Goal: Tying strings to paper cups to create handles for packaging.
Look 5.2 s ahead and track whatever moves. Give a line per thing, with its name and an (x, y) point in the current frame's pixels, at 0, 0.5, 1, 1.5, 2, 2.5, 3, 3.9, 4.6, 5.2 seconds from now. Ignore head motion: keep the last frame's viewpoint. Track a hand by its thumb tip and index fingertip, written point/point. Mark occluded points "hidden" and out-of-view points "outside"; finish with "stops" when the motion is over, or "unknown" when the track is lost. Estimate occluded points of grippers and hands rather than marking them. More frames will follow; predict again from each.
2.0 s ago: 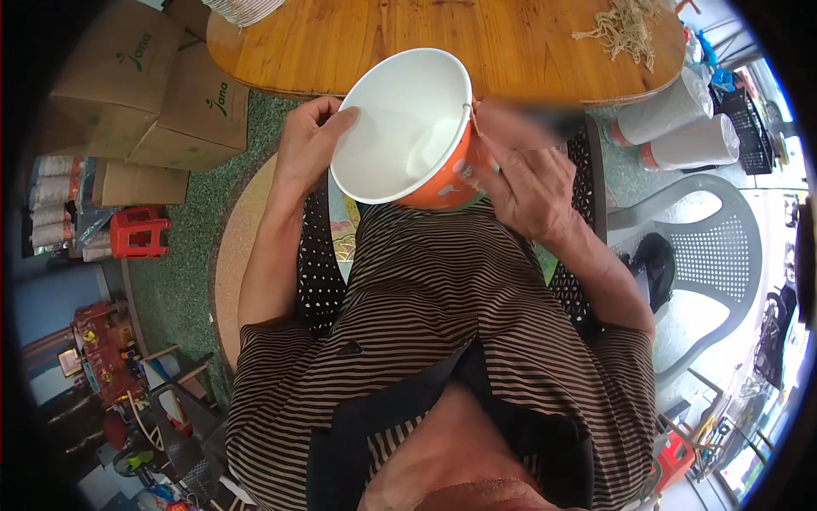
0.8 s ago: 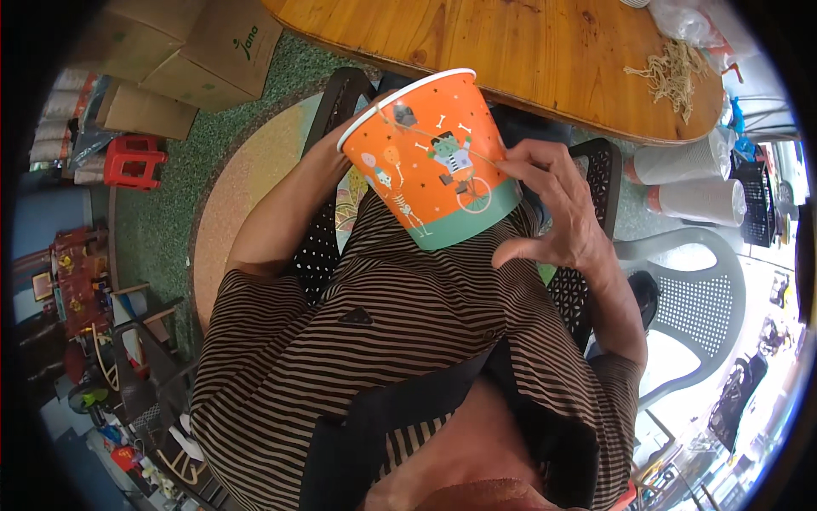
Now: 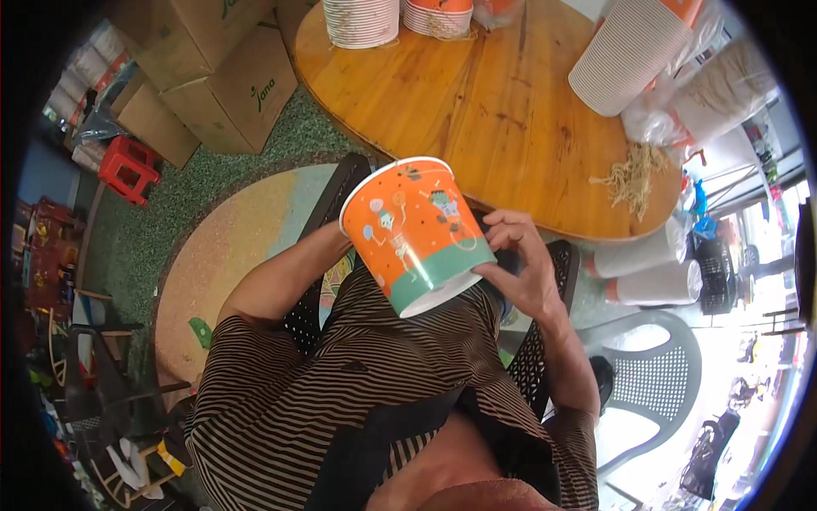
orange Halloween paper cup: (416, 236) (404, 204) (385, 165) (416, 88) (427, 84) (426, 73) (410, 76) (431, 79) (454, 67) outside
left hand: (396, 183)/(429, 177) (391, 139)/(426, 136) (432, 89)/(440, 92) (466, 43)/(468, 43) (465, 53)/(481, 43) (454, 41)/(460, 32) (380, 121)/(383, 106) (392, 54)/(398, 56) (422, 11)/(444, 29) (417, 42)/(431, 58)
right hand: (480, 265)/(497, 238) (477, 228)/(488, 193) (458, 197)/(444, 122) (468, 154)/(500, 83) (480, 144)/(488, 99) (476, 139)/(476, 92) (468, 134)/(472, 81) (493, 118)/(496, 90) (520, 65)/(517, 63) outside

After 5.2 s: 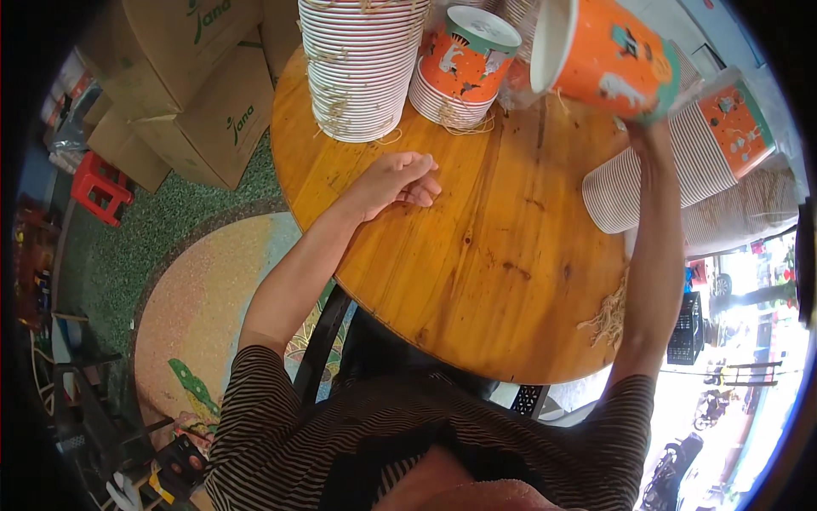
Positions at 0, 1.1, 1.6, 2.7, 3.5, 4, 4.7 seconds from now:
orange Halloween paper cup: (605, 57) (478, 36) (473, 39) (470, 67) (490, 81) (518, 90) (533, 99)
short stack of orange paper cups: (462, 70) (462, 70) (462, 70) (471, 104) (487, 120) (509, 125) (521, 134)
left hand: (421, 151)/(434, 167) (434, 173)/(436, 179) (434, 178)/(434, 181) (438, 132)/(432, 105) (447, 90)/(446, 79) (474, 114)/(460, 94) (485, 125)/(484, 109)
right hand: (632, 83)/(625, 68) (545, 17)/(551, 28) (539, 15)/(543, 18) (522, 41)/(524, 43) (540, 42)/(546, 45) (568, 61)/(565, 66) (580, 75)/(581, 81)

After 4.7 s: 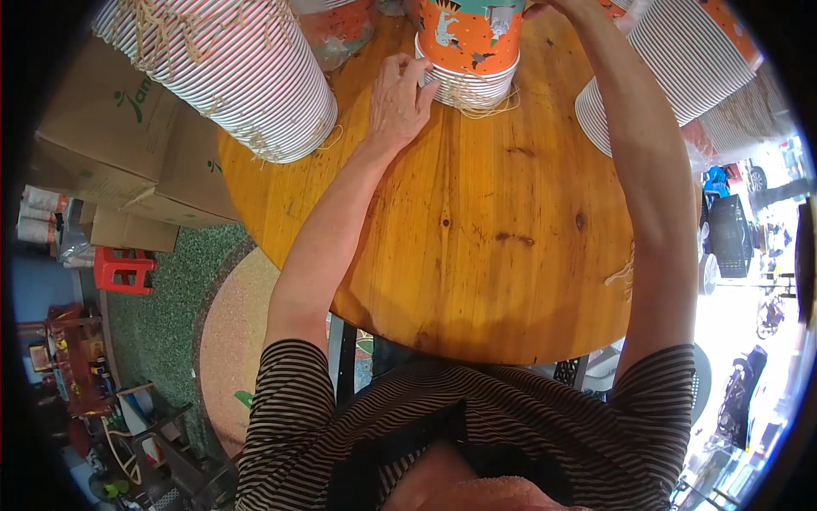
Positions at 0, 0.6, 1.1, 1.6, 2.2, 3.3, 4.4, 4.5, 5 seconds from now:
orange Halloween paper cup: (468, 32) (477, 20) (472, 25) (470, 34) (450, 47) (417, 40) (408, 42) stops
short stack of orange paper cups: (467, 80) (474, 74) (469, 78) (467, 80) (446, 95) (415, 87) (406, 89) (416, 89) (421, 87)
left hand: (435, 81)/(427, 63) (453, 86)/(446, 65) (451, 87)/(446, 68) (447, 82)/(440, 67) (402, 61)/(383, 46) (415, 65)/(360, 25) (385, 19)/(365, 11) (387, 18)/(366, 11) (397, 17)/(379, 8)
right hand: outside outside outside outside (506, 4)/(500, 14) (464, 63)/(460, 74) (451, 65)/(451, 60) (455, 74)/(454, 68) (480, 108)/(459, 90)

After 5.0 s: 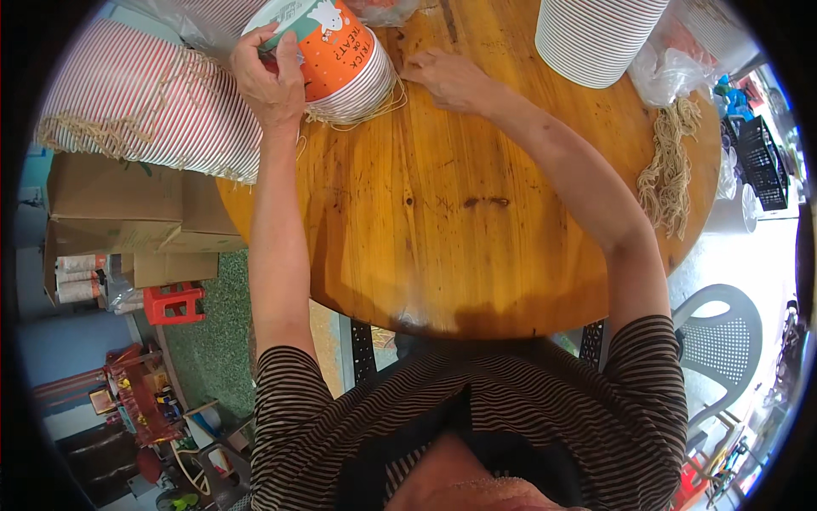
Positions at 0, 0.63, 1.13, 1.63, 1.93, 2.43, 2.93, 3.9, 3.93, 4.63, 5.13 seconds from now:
orange Halloween paper cup: (317, 45) (311, 26) stops
orange Halloween paper cup: hidden hidden hidden hidden hidden hidden (576, 34) (449, 217) stops
left hand: (293, 33)/(276, 32) (322, 11)/(294, 4) outside unknown

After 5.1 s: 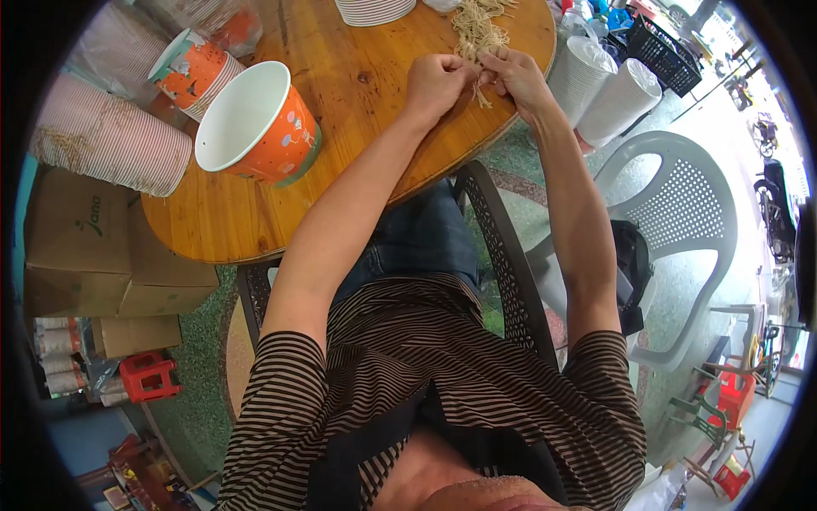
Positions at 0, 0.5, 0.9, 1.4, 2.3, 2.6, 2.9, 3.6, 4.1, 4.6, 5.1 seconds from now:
orange Halloween paper cup: (260, 125) (260, 125) (260, 125) (260, 125) (260, 125) (260, 125) (260, 125) (273, 123) (254, 181) stops
piece of beige twine: (475, 77) (441, 69) (420, 102) (373, 202) (379, 204) (368, 205) (372, 201) (390, 162) (376, 181) (341, 205) (326, 209)
left hand: (476, 70)/(471, 70) (433, 73)/(440, 85) (409, 125)/(410, 137) (306, 289)/(306, 297) (325, 273)/(315, 265) (327, 259)/(318, 253) (326, 254)/(317, 248) (284, 122)/(276, 101) (232, 216)/(235, 208) (253, 216)/(252, 202) (261, 220)/(246, 216)
right hand: (481, 54)/(481, 67) (452, 34)/(444, 22) (450, 42)/(449, 32) (461, 31)/(459, 27) (342, 265)/(339, 261) (329, 266)/(308, 244) (330, 263)/(335, 268) (346, 191)/(343, 202) (277, 201)/(282, 208) (282, 208)/(289, 207) (284, 211)/(292, 212)

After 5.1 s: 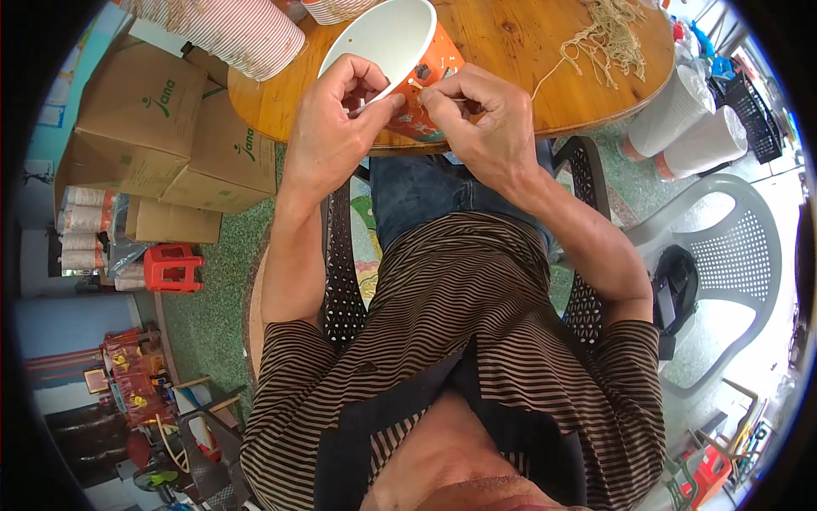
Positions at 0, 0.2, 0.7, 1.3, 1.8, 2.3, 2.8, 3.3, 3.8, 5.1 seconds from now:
orange Halloween paper cup: (392, 66) (391, 67) (392, 66) (387, 64) (385, 62) (385, 65) (415, 64) (415, 65) (401, 60) (397, 60)
piece of beige twine: (475, 109) (473, 108) (471, 107) (471, 105) (461, 126) (437, 94) (435, 64) (451, 60) (487, 43) (490, 52)
left hand: (399, 99)/(383, 91) (405, 99)/(391, 86) (409, 102)/(408, 73) (408, 85)/(417, 76) (420, 81)/(420, 81) (410, 73)/(411, 82) (401, 40)/(410, 48) (446, 53)/(440, 48) (464, 41)/(458, 35) (472, 51)/(461, 56)
right hand: (433, 96)/(437, 102) (435, 99)/(440, 104) (435, 101)/(440, 106) (436, 97)/(443, 103) (440, 95)/(448, 100) (448, 78)/(430, 52) (443, 75)/(442, 78) (447, 69)/(442, 76) (490, 49)/(499, 15) (491, 58)/(489, 52)

